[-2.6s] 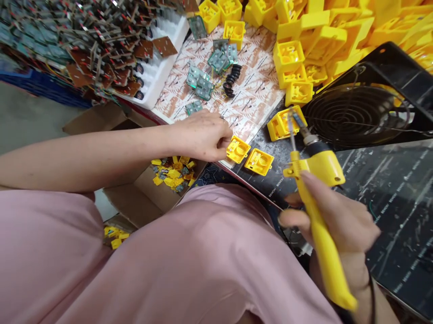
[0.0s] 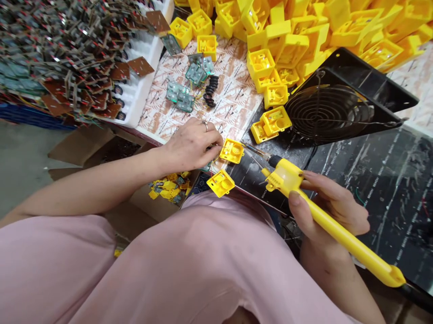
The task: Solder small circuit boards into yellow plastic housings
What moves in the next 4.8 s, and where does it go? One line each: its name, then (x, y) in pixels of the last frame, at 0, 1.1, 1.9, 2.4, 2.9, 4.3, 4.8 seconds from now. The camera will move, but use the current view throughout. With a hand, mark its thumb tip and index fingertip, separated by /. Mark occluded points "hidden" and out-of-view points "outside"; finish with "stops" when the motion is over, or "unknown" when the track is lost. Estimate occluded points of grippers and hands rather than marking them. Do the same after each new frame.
yellow soldering gun: (311, 205) (303, 220) (314, 225) (328, 220) (334, 215) hidden hidden
left hand: (220, 144)/(218, 148) (222, 150)/(219, 153) (224, 151)/(221, 152) (225, 151)/(223, 151) (224, 151)/(222, 152) (224, 143)/(221, 144) (226, 144)/(226, 141)
right hand: (286, 189)/(312, 176) (270, 201)/(279, 207) (275, 205)/(283, 208) (293, 206)/(295, 210) (297, 194)/(351, 180) unknown

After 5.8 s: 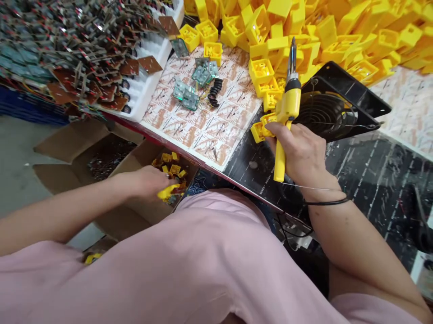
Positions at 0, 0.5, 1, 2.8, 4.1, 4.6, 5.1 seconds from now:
yellow soldering gun: (286, 112) (315, 160) (280, 154) (387, 205) (320, 217) (330, 215) (328, 203)
yellow plastic housing: (260, 131) (270, 166) (262, 160) (259, 142) stops
yellow plastic housing: (273, 121) (268, 137) (226, 157) (247, 160) stops
left hand: (163, 191)/(180, 183) (259, 144)/(271, 125) (219, 156)/(237, 151) (235, 148)/(235, 153) (237, 149)/(231, 151) (234, 132)/(221, 130) (226, 163)/(220, 149)
right hand: (270, 137)/(265, 128) (274, 176)/(281, 165) (269, 167)/(258, 157) outside/(420, 202) (286, 196)/(297, 196) (297, 196)/(329, 181) (295, 192)/(327, 175)

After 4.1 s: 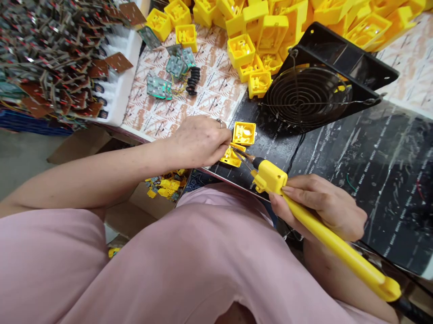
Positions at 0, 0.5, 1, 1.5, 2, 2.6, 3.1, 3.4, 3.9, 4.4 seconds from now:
yellow soldering gun: (304, 216) (318, 212) (316, 199) (317, 204) (270, 151) (269, 158) (298, 226) (289, 225) (287, 229) (305, 187)
left hand: (222, 144)/(218, 146) (218, 125)/(206, 124) (212, 159)/(206, 145) (199, 140)/(210, 132) (213, 129)/(213, 131) (217, 147)/(220, 151) (217, 153)/(214, 156) (215, 154)/(211, 157) (215, 152)/(212, 155) (218, 152)/(213, 154)
right hand: (272, 192)/(279, 194) (287, 190)/(314, 175) (282, 187)/(313, 167) (277, 194)/(324, 174) (242, 169)/(242, 161) (238, 179)/(243, 154) (275, 210)/(287, 191) (263, 212)/(269, 213) (267, 213)/(264, 219) (268, 188)/(284, 157)

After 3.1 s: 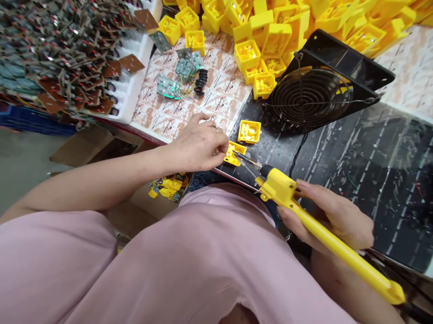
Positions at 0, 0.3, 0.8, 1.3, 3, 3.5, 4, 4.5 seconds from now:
yellow soldering gun: (304, 216) (295, 217) (293, 220) (311, 178) (334, 180) (319, 186) (294, 187) (314, 189)
yellow plastic housing: (249, 131) (249, 131) (249, 131) (249, 131) (249, 131) (239, 138) stops
yellow plastic housing: (234, 153) (235, 153) (235, 153) (236, 154) (230, 162) stops
left hand: (223, 150)/(219, 154) (221, 151)/(217, 155) (221, 149)/(217, 153) (224, 150)/(218, 152) (225, 122)/(225, 126) (232, 127)/(229, 130) stops
right hand: (280, 203)/(294, 182) (269, 206)/(276, 206) (273, 206)/(271, 211) (274, 182)/(291, 150) (302, 183)/(345, 133) (286, 167)/(314, 151) (267, 167)/(280, 174) (282, 170)/(302, 158)

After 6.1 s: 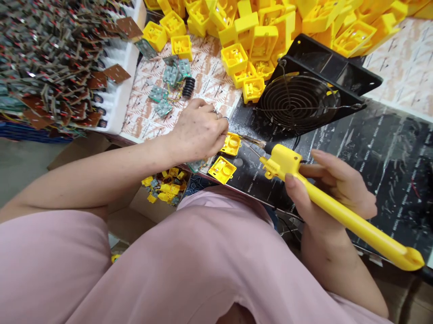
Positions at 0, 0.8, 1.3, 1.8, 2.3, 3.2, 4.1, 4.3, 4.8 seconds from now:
yellow soldering gun: (318, 196) (304, 202) (295, 205) (319, 196) (334, 210) (352, 220) (334, 205) (287, 178) (253, 156)
yellow plastic housing: (253, 89) (253, 89) (253, 89) (253, 89) (253, 89) (253, 89) (253, 89) (253, 89) (239, 163)
yellow plastic housing: hidden hidden hidden hidden hidden hidden (206, 131) (202, 129) (195, 158)
left hand: (223, 132)/(216, 135) (216, 143)/(214, 145) (217, 142)/(213, 144) (217, 141)/(217, 144) (219, 141)/(223, 135) (202, 171)/(219, 139) (219, 153)/(223, 129) (208, 134)/(218, 116) (209, 168)/(216, 135)

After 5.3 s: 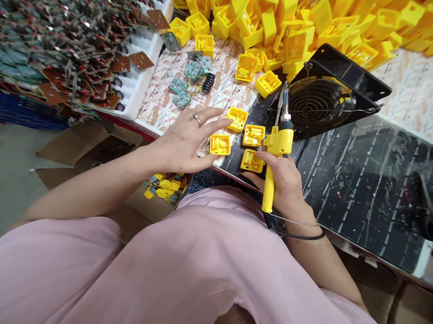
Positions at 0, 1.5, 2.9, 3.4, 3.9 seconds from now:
yellow soldering gun: (275, 151) (262, 115) (280, 161) (273, 156) (237, 141)
yellow plastic housing: (237, 119) (232, 126) stops
small brown-backed circuit board: hidden hidden hidden (192, 38) (204, 105)
left hand: (214, 152)/(233, 127) (238, 145)/(241, 124) (205, 54)/(205, 50) outside/(199, 6) (211, 70)/(211, 72)
right hand: (246, 171)/(255, 155) (247, 135)/(247, 121) (257, 162)/(255, 154) (252, 160)/(250, 150) (219, 157)/(220, 146)

